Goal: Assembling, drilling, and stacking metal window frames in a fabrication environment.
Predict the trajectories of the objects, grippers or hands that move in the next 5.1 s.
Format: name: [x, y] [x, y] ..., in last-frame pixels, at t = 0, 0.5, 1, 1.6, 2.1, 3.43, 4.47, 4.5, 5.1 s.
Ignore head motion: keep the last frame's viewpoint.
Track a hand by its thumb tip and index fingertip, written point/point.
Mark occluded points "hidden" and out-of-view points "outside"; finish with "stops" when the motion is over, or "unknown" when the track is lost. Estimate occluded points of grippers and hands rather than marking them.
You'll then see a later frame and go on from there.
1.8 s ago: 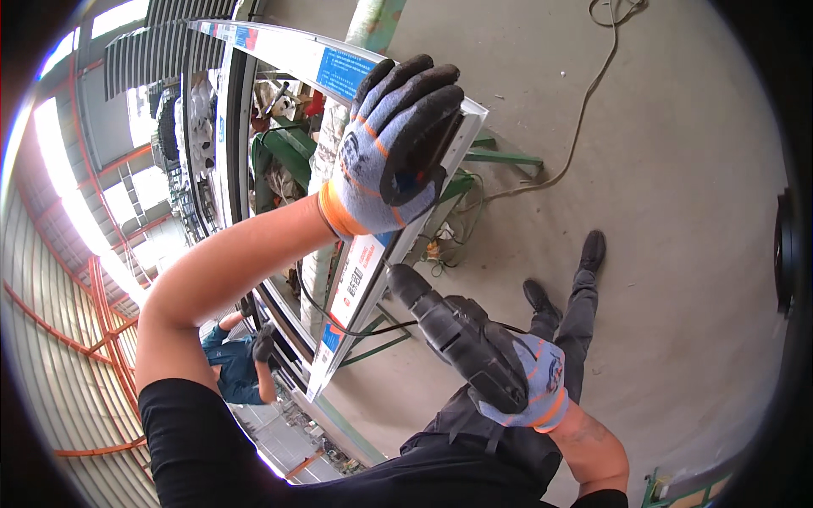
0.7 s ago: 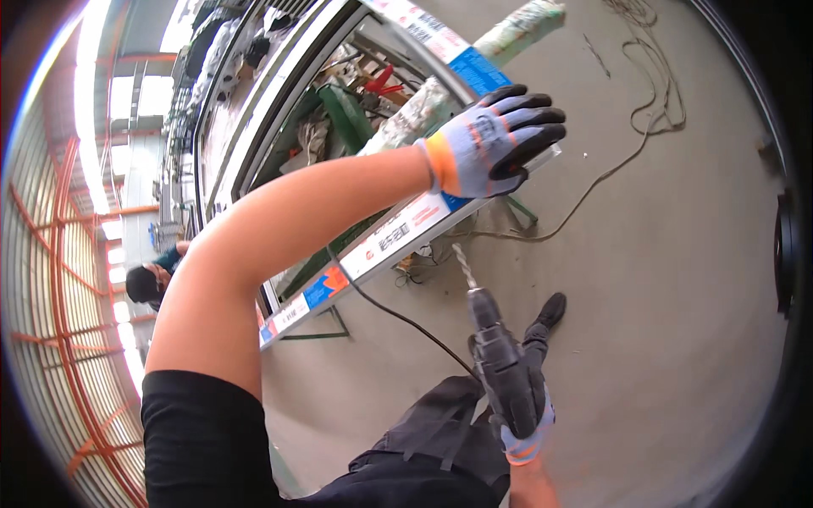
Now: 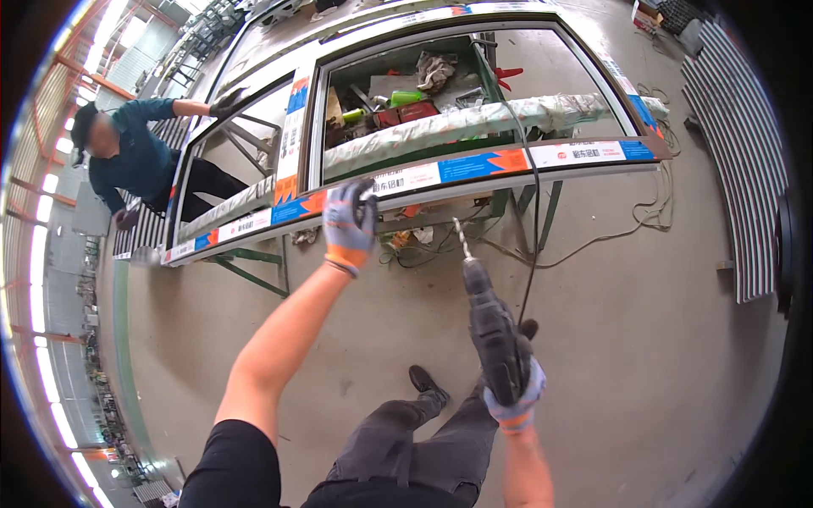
black corded electric drill: [493, 330] [442, 300] [443, 297] [434, 298] [435, 296] [419, 289] stops
large taped aluminium window frame: [381, 23] [340, 66] [316, 72] [319, 75] [318, 76] [339, 60] [353, 48] stops
left hand: [373, 196]/[373, 181] [367, 161]/[365, 153] [327, 175]/[337, 157] [374, 169]/[370, 160] [375, 167]/[372, 162] [379, 174]/[373, 173] stops
right hand: [491, 379]/[521, 348] [430, 344]/[463, 313] [434, 338]/[463, 312] [421, 340]/[446, 312] [424, 338]/[447, 312] [409, 325]/[442, 295] [409, 329]/[444, 298] stops

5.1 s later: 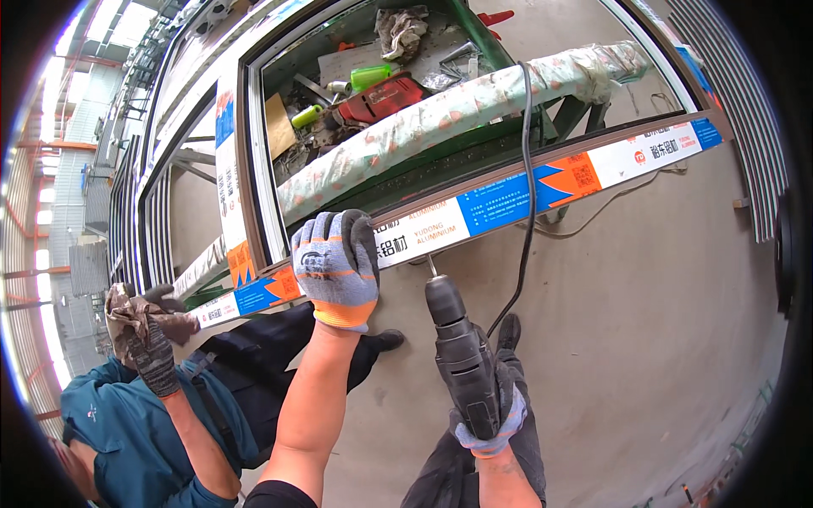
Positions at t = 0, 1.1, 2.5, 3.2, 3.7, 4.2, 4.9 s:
black corded electric drill: [464, 359] [465, 351] [474, 362] [698, 458] hidden hidden hidden
large taped aluminium window frame: [267, 23] [263, 29] outside outside outside stops
left hand: [363, 224]/[358, 219] [364, 224]/[358, 217] [365, 203]/[353, 208] [358, 191]/[341, 202] [730, 289]/[732, 262] unknown
right hand: [454, 408]/[489, 371] [452, 402]/[492, 362] [468, 403]/[500, 377] [654, 484]/[691, 444] unknown

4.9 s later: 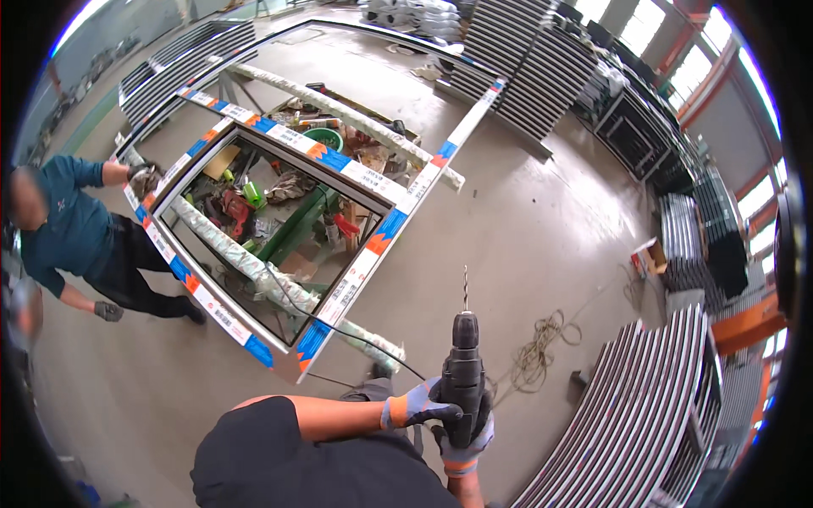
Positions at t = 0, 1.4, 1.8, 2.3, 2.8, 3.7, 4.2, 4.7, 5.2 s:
black corded electric drill: [462, 378] [298, 225] [315, 199] [272, 209] [259, 238] [270, 213] [270, 213] hidden hidden
large taped aluminium window frame: [299, 142] [299, 142] [283, 141] [286, 150] [278, 156] [263, 135] [271, 147] [293, 150] [288, 129]
left hand: [466, 414]/[484, 386] [253, 245]/[262, 204] [308, 207]/[315, 204] [261, 206]/[275, 211] [253, 237]/[267, 254] [286, 230]/[286, 242] [373, 213]/[361, 208] [414, 142]/[425, 147] [437, 70]/[457, 69]
right hand: [433, 426]/[482, 394] [472, 198]/[468, 180] [414, 170]/[417, 162] [417, 173]/[419, 169] [411, 177]/[412, 173] [414, 172]/[417, 169] [431, 183]/[427, 169] [565, 255]/[567, 261] [563, 253]/[565, 259]

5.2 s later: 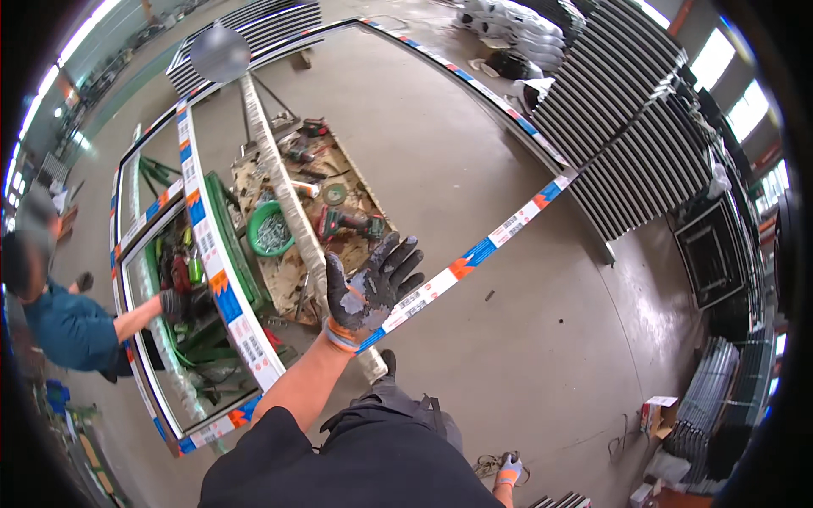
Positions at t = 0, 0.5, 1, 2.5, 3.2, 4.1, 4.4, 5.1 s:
large taped aluminium window frame: [207, 241] [207, 241] [207, 241] [207, 241] [377, 125] [376, 105] [383, 84] [320, 70]
left hand: [328, 252]/[397, 235] [412, 212]/[463, 192] [475, 228]/[507, 188] [565, 196]/[573, 183] [521, 186]/[511, 184] [488, 138]/[483, 142] [491, 139]/[484, 141] [511, 149]/[502, 150]
right hand: [508, 453]/[508, 456] [504, 476]/[507, 476] [596, 368]/[593, 370] [614, 254]/[613, 242] [621, 302]/[621, 306] [631, 253]/[629, 259] [620, 210]/[618, 213] [576, 135]/[577, 141]

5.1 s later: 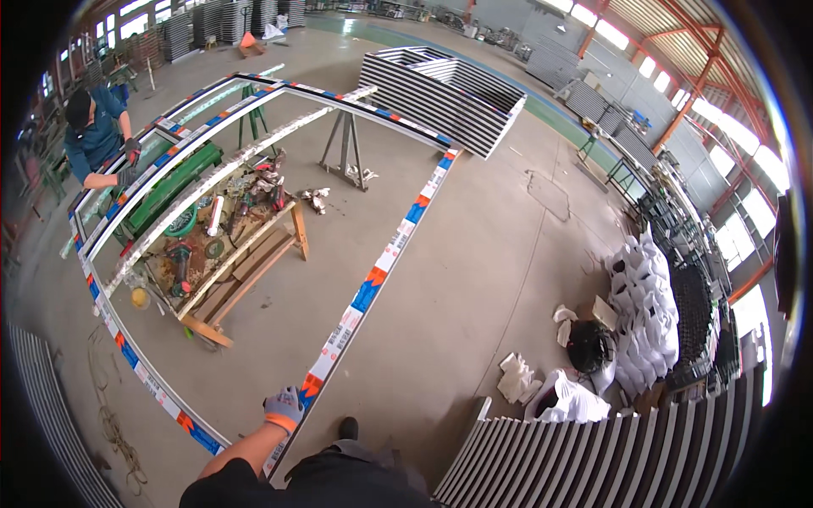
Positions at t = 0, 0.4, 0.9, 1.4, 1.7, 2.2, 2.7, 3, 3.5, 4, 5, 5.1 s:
large taped aluminium window frame: [171, 155] [189, 136] [191, 128] [177, 134] [181, 128] [187, 121] [192, 120] [187, 125] [174, 134] stops
left hand: [299, 404]/[292, 392] [298, 399]/[287, 392] [318, 394]/[292, 390] [325, 393]/[306, 398] [320, 401]/[309, 402] stops
right hand: [457, 491]/[451, 494] [475, 413]/[474, 416] [450, 303]/[453, 307] [401, 223]/[407, 226] [402, 227]/[410, 228] [405, 228]/[415, 229] stops

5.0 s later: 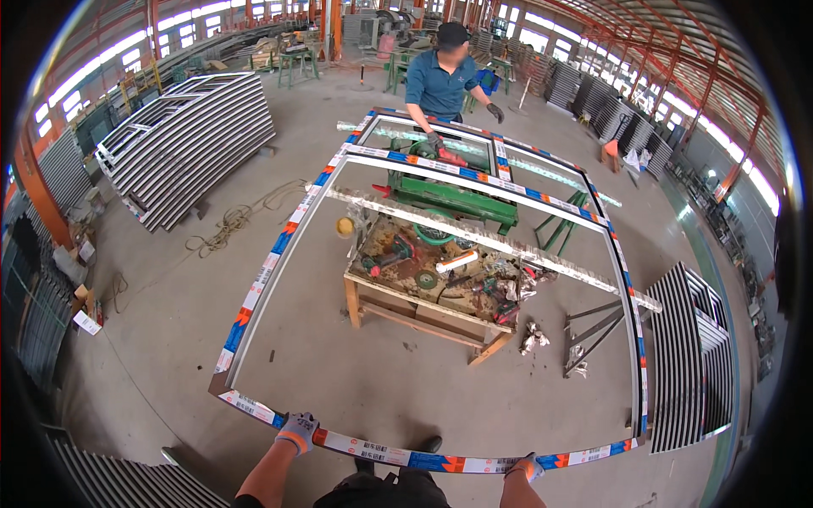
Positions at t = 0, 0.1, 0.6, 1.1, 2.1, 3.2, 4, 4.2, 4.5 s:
large taped aluminium window frame: [478, 178] [478, 177] [476, 180] [509, 181] [592, 235] [713, 301] [737, 323] [739, 338] [745, 343]
left hand: [310, 437]/[313, 427] [310, 437]/[312, 426] [310, 437]/[313, 427] [389, 467]/[399, 445] [434, 435]/[446, 417] [644, 415]/[648, 404] [690, 417]/[691, 412] [696, 418]/[697, 415] [703, 419]/[704, 414]
right hand: [535, 453]/[535, 465] [535, 453]/[536, 465] [537, 454]/[537, 464] [528, 456]/[526, 464] outside outside outside outside unknown

